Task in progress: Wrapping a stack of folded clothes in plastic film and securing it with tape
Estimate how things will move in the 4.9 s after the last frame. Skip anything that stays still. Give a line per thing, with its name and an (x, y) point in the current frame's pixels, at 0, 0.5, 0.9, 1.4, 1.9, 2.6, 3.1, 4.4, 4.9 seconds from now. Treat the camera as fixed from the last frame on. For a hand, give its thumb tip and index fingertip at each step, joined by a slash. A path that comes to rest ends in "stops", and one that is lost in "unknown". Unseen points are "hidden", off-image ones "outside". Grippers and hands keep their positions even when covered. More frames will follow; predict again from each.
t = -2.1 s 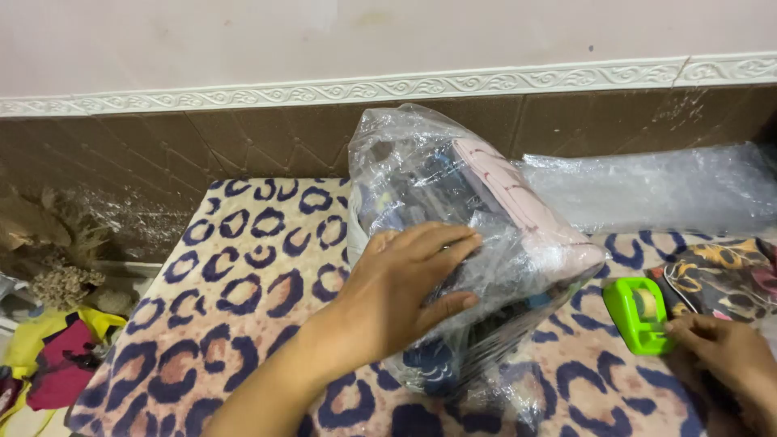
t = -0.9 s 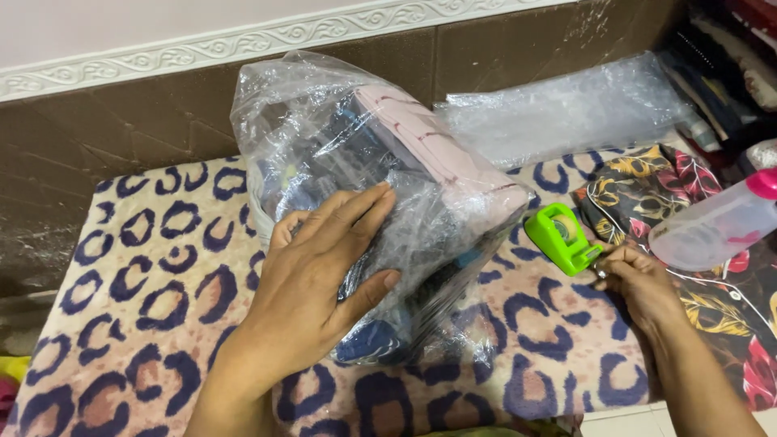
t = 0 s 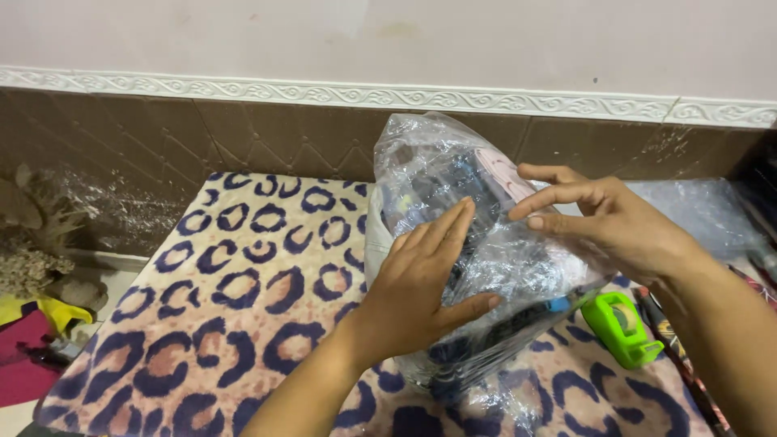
stack of folded clothes in clear plastic: (476, 257) (476, 257) (476, 257) (476, 257) (476, 257) (476, 257) (483, 262) (478, 262) (516, 282)
strip of clear tape: (510, 221) (502, 225) (498, 209) (519, 237) (529, 209) (507, 208) (501, 208) hidden hidden
left hand: (497, 300)/(471, 205) (498, 299)/(472, 205) (498, 300)/(472, 207) (507, 222)/(510, 234) (527, 209)/(518, 209) (505, 199)/(499, 199) (502, 205)/(476, 170) (381, 318)/(395, 314) (382, 248)/(400, 239)
right hand: (531, 228)/(511, 217) (510, 229)/(504, 212) (511, 230)/(503, 200) (543, 262)/(529, 246) (554, 223)/(533, 205) (543, 238)/(513, 219) (536, 216)/(501, 208) (577, 273)/(599, 241) (629, 325)/(594, 280)

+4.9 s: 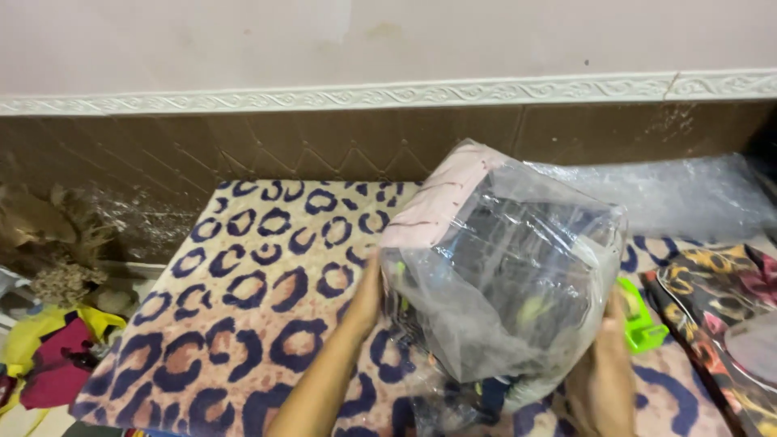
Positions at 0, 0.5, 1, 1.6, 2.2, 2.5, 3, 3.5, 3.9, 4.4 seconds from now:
stack of folded clothes in clear plastic: (500, 277) (511, 274) (507, 293) (496, 293) (490, 284) (493, 288) (497, 289) (501, 289) (496, 284) (489, 280)
left hand: (373, 248)/(394, 238) (445, 368)/(411, 340) (619, 286)/(578, 270) (739, 283)/(621, 242) (708, 284)/(599, 244) (719, 341)/(607, 279) (685, 264)/(588, 225) (671, 274)/(578, 221) (689, 292)/(586, 264) (704, 343)/(611, 275)
right hand: (614, 316)/(584, 271) (658, 298)/(658, 284) (562, 326)/(582, 292) (516, 316)/(494, 288) (539, 352)/(574, 361) (505, 376)/(475, 311) (537, 375)/(536, 372) (553, 346)/(550, 352) (588, 314)/(567, 291) (555, 337)/(552, 342)

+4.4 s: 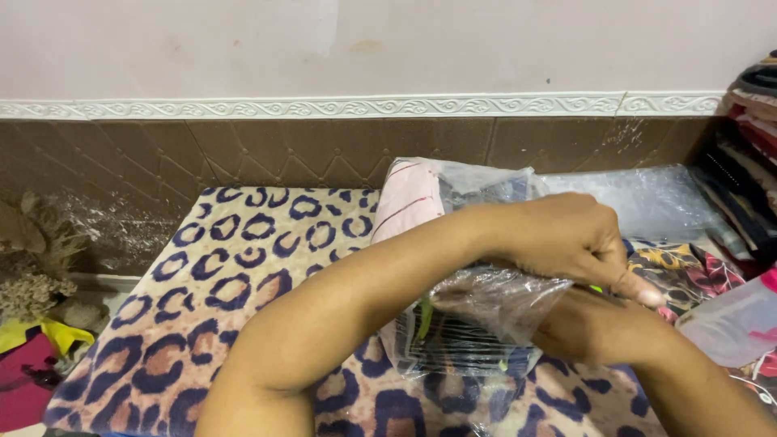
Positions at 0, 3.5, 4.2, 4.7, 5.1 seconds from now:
left hand: (650, 304)/(575, 255) (583, 310)/(587, 248) (547, 240)/(578, 168) (463, 299)/(486, 293) (451, 279)/(455, 278)

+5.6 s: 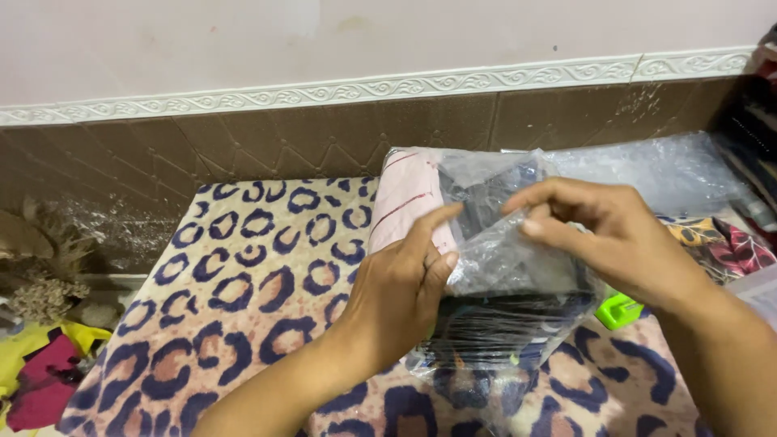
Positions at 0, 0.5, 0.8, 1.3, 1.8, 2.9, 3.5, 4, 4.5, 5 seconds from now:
left hand: (451, 256)/(454, 207) (462, 272)/(436, 191) (481, 321)/(475, 276) (551, 321)/(549, 322) (588, 300)/(554, 325) (458, 280)/(437, 302) (446, 267)/(416, 301) (543, 260)/(489, 259) (500, 209)/(490, 220) (485, 213)/(470, 232)
right hand: (528, 228)/(514, 220) (496, 196)/(497, 204) (540, 336)/(507, 255) (555, 314)/(537, 293) (581, 301)/(590, 317) (559, 279)/(552, 279) (522, 253)/(509, 160) (557, 286)/(537, 228) (561, 282)/(565, 299) (556, 275)/(558, 298)

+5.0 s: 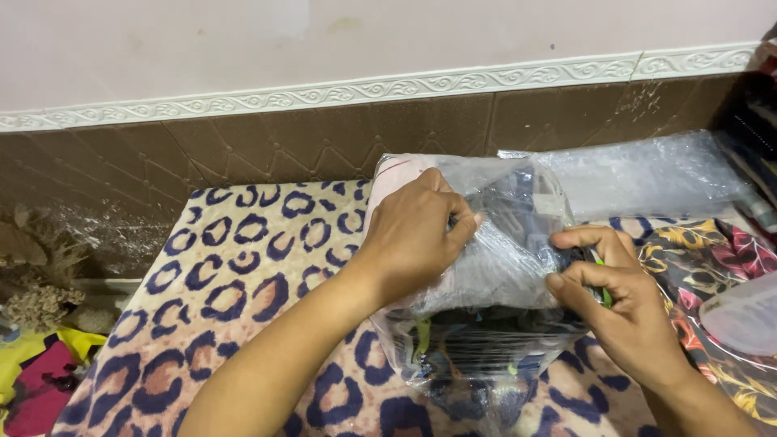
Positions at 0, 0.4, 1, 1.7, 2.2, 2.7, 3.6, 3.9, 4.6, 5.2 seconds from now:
stack of folded clothes in clear plastic: (475, 269) (476, 271) (481, 271) (479, 273) (472, 273) (473, 272) (469, 255) (469, 251) (471, 264) (471, 264)
green tape dispenser: (603, 293) (603, 293) (603, 293) (603, 293) (603, 293) (603, 293) (606, 288) (605, 287) (614, 305) (614, 305)
left hand: (478, 216)/(463, 237) (470, 217)/(457, 226) (455, 285)/(408, 303) (465, 295)/(456, 229) (472, 321)/(477, 239) (445, 256)/(460, 232) (430, 244)/(460, 228) (433, 237)/(461, 230) (438, 242)/(462, 234) (438, 243)/(463, 236)
right hand: (553, 280)/(554, 304) (538, 257)/(533, 235) (473, 223)/(480, 222) (462, 222)/(469, 218) (506, 258)/(478, 236) (627, 295)/(630, 290) (628, 307)/(628, 314) (659, 323)/(647, 323) (649, 342)/(659, 353) (650, 338)/(664, 347)

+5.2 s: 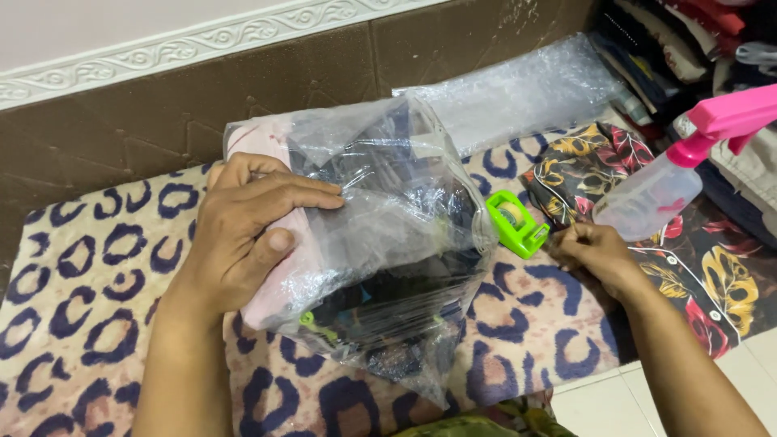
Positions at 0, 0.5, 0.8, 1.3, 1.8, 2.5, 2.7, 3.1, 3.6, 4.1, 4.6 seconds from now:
strip of clear tape: hidden hidden hidden hidden (595, 212) (347, 186) (348, 192) (351, 194) (349, 178) (349, 181) (332, 178)
left hand: (293, 231)/(340, 205) (294, 229)/(342, 203) (300, 227)/(345, 202) (300, 226)/(344, 205) (290, 230)/(338, 205) (271, 187)/(330, 167) (268, 189)/(331, 169) (275, 189)/(320, 138) (266, 193)/(303, 118) (250, 203)/(257, 99) (347, 213)/(326, 180)
right hand: (556, 244)/(568, 250) (559, 241)/(569, 252) (550, 246)/(565, 252) (552, 253)/(550, 248) (610, 227)/(602, 219) (379, 190)/(359, 173) (370, 193)/(356, 183) (366, 202)/(362, 195) (364, 212)/(367, 196) (362, 199)/(362, 171) (343, 174)/(353, 155)

